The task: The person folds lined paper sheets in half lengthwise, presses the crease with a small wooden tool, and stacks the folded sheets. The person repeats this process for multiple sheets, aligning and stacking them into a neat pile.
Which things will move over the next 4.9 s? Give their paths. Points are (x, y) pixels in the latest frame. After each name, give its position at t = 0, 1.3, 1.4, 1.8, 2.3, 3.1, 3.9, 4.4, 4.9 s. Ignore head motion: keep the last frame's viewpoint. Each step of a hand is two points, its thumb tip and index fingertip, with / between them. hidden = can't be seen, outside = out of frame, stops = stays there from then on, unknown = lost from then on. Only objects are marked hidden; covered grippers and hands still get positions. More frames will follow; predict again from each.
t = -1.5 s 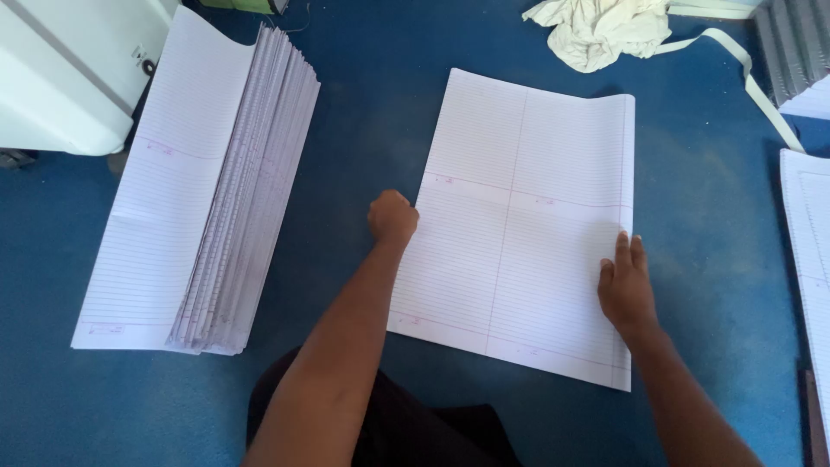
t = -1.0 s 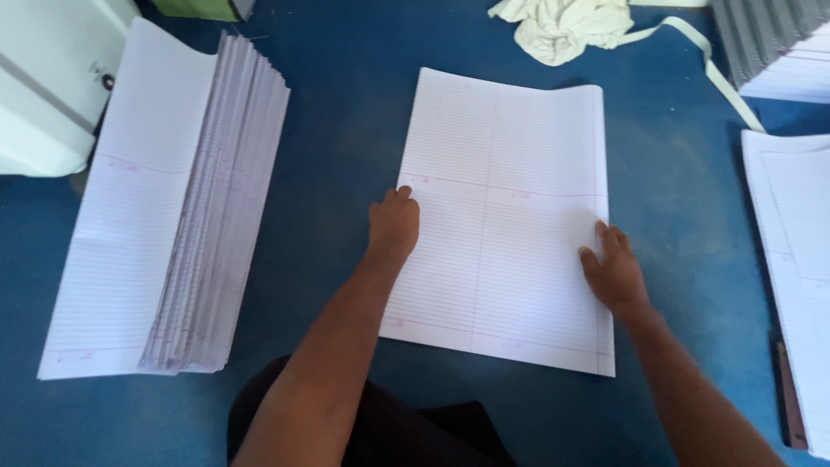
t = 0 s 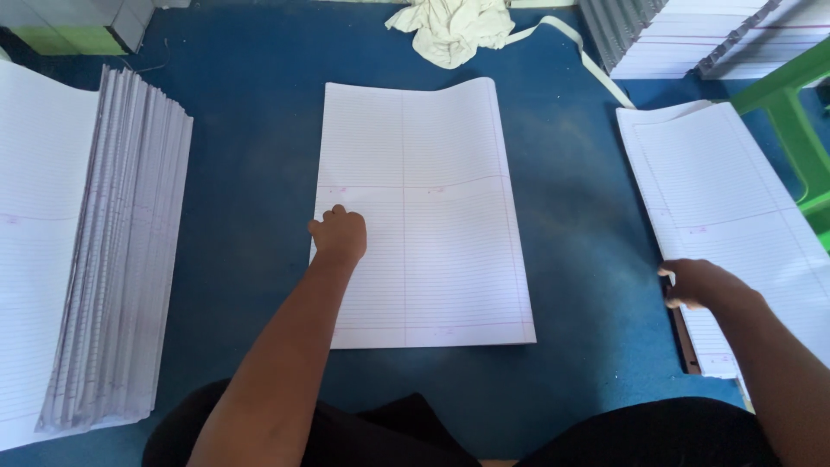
small dark wooden tool: (682, 332) (675, 346) (674, 346) (630, 315) (612, 290) (508, 239) (496, 162) (491, 124) (488, 106)
left hand: (351, 240)/(350, 237) (356, 240)/(351, 238) (355, 242)/(350, 238) (353, 240)/(349, 234) (354, 233)/(364, 211) (349, 236)/(364, 213) (353, 234)/(363, 214) (347, 236)/(360, 211) (337, 246)/(355, 213)
right hand: (672, 306)/(661, 271) (645, 323)/(647, 306) (645, 330)/(642, 306) (609, 306)/(616, 280) (624, 302)/(619, 287) (541, 259)/(504, 243) (517, 183)/(498, 171) (507, 151)/(492, 133) (503, 129)/(490, 113)

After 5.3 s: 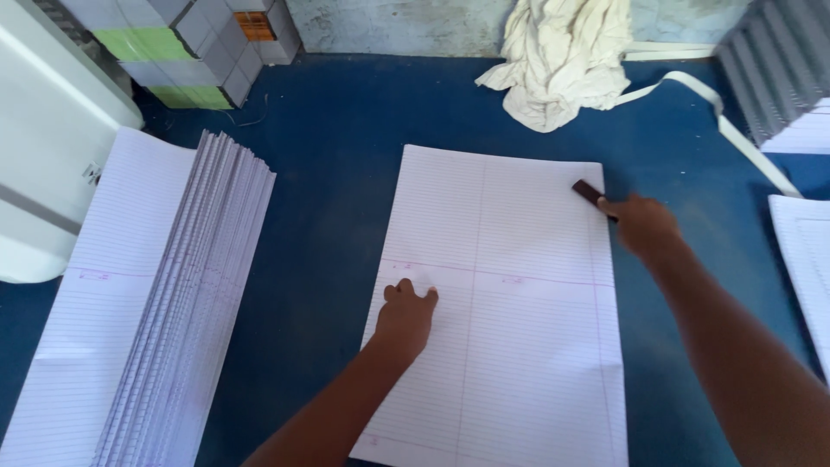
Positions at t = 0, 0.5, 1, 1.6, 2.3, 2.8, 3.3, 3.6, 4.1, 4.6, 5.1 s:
large lined paper sheets: (494, 301) (496, 303) (495, 300) (501, 292) (505, 295) (504, 295) (500, 295) (504, 299) (539, 314) (517, 319) (502, 314)
small dark wooden tool: (606, 206) (609, 300) (633, 409) outside (720, 458) (794, 466) outside stops
left hand: (409, 321)/(431, 288) (422, 309)/(435, 287) (417, 330)/(412, 320) (426, 328)/(411, 315) (403, 335)/(386, 321) (396, 334)/(381, 324) (388, 330)/(373, 316) (388, 331)/(377, 324) (419, 329)/(410, 319) (417, 333)/(415, 319) (459, 325)/(433, 348)
right hand: (627, 219)/(600, 203) (631, 312)/(594, 284) (649, 409)/(601, 378) outside/(623, 456) (729, 458)/(728, 461) (766, 462)/(777, 443) (618, 364)/(637, 349) (622, 356)/(627, 358) (663, 353)/(658, 368) (572, 357)/(590, 377) (480, 343)/(496, 357)

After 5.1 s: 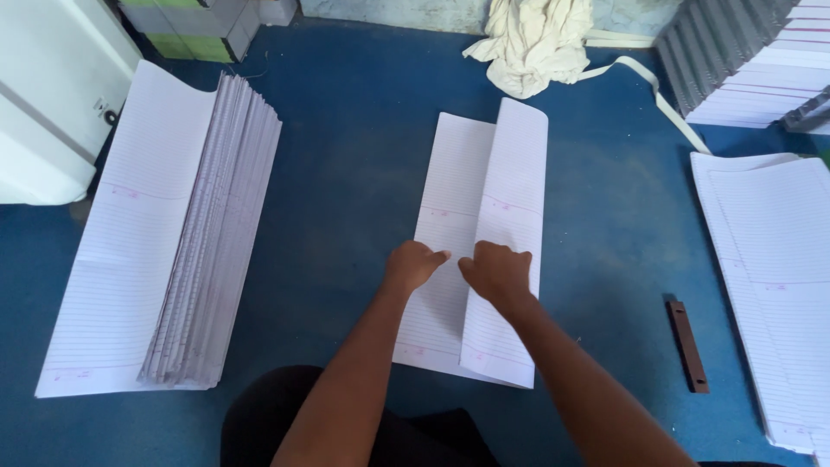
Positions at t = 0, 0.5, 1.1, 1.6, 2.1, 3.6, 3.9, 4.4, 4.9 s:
large lined paper sheets: (485, 240) (469, 237) stops
left hand: (448, 253)/(426, 274) (443, 247)/(437, 262) (432, 261)/(428, 260) (416, 260)/(413, 259) (408, 258)/(407, 255) (419, 261)/(415, 262) (416, 260)/(415, 261) (412, 260)/(412, 254) (423, 258)/(429, 238)
right hand: (468, 262)/(480, 274) (434, 269)/(440, 274) (468, 262)/(476, 238) (481, 262)/(507, 231) (493, 255)/(510, 232) (487, 260)/(512, 234) (488, 258)/(512, 234) (485, 262)/(511, 237) (507, 248)/(515, 236)

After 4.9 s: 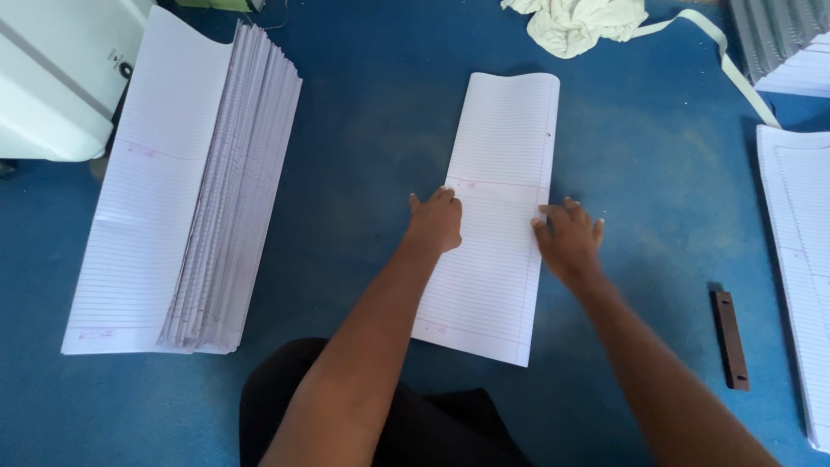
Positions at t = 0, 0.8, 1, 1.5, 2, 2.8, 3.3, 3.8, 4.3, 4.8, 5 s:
small dark wooden tool: (731, 340) (731, 337) (728, 336) (691, 279) (534, 198) (550, 164) (552, 119) (554, 95) (555, 106) (549, 148) (545, 168)
left hand: (445, 230)/(453, 209) (451, 217)/(468, 184) (450, 216)/(473, 187) (452, 217)/(479, 185) (451, 219)/(484, 189) (453, 218)/(484, 191) (456, 214)/(484, 190) (458, 217)/(482, 190) (454, 219)/(481, 192) (450, 211)/(469, 180) (455, 210)/(467, 187)
right hand: (537, 223)/(547, 210) (723, 325)/(737, 313) (734, 355)/(745, 338) (676, 293)/(697, 278) (551, 222)/(532, 193) (564, 188)/(545, 170) (560, 145)/(547, 125) (561, 115)/(550, 99) (574, 127)/(554, 107) (569, 163)/(548, 146) (567, 184)/(546, 168)

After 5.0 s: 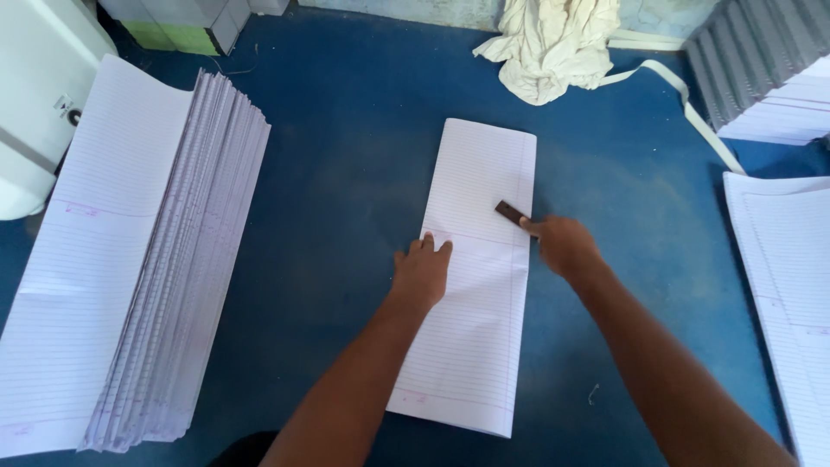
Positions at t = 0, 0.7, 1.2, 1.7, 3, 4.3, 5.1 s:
large lined paper sheets: (472, 265) (477, 260) (480, 256) (480, 259) (489, 260) (488, 266) (491, 267)
small dark wooden tool: (525, 223) (515, 305) (507, 379) (504, 414) (656, 417) stops
folded lined paper sheet: (788, 298) (788, 298) (788, 298) (788, 298) (788, 298) outside outside
left hand: (434, 266)/(446, 241) (440, 265)/(443, 253) (434, 265)/(435, 263) (440, 293)/(410, 275) (440, 303)/(434, 296) (446, 317)/(425, 293) (458, 324)/(423, 305)
right hand: (548, 237)/(525, 219) (535, 320)/(504, 298) (531, 400)/(497, 373) (528, 436)/(495, 414) (663, 413)/(661, 382) outside outside

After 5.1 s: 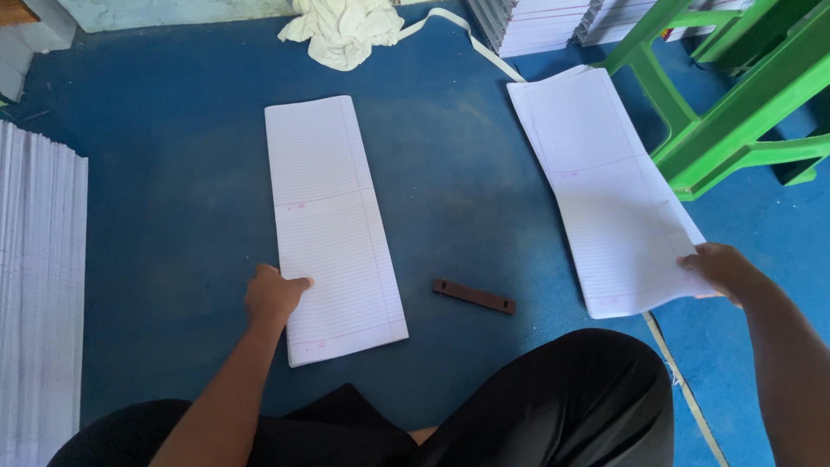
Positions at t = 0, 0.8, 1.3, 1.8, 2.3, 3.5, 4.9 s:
large lined paper sheets: (327, 223) (344, 221) (343, 215) (304, 224) (303, 228) (307, 228) (349, 285)
folded lined paper sheet: (607, 192) (555, 140) (467, 142) (397, 189) (395, 189) (398, 187) (355, 209)
left hand: (310, 281)/(278, 276) (309, 272)/(299, 267) (323, 255)/(326, 258) (268, 255)/(267, 245) (263, 260)/(261, 249) (274, 257)/(270, 247) (324, 252)/(330, 237)
right hand: (679, 258)/(685, 256) (608, 193)/(597, 182) (504, 190)/(499, 178) (441, 254)/(436, 242) (420, 301)/(406, 252) (436, 259)/(438, 249) (388, 312)/(366, 294)

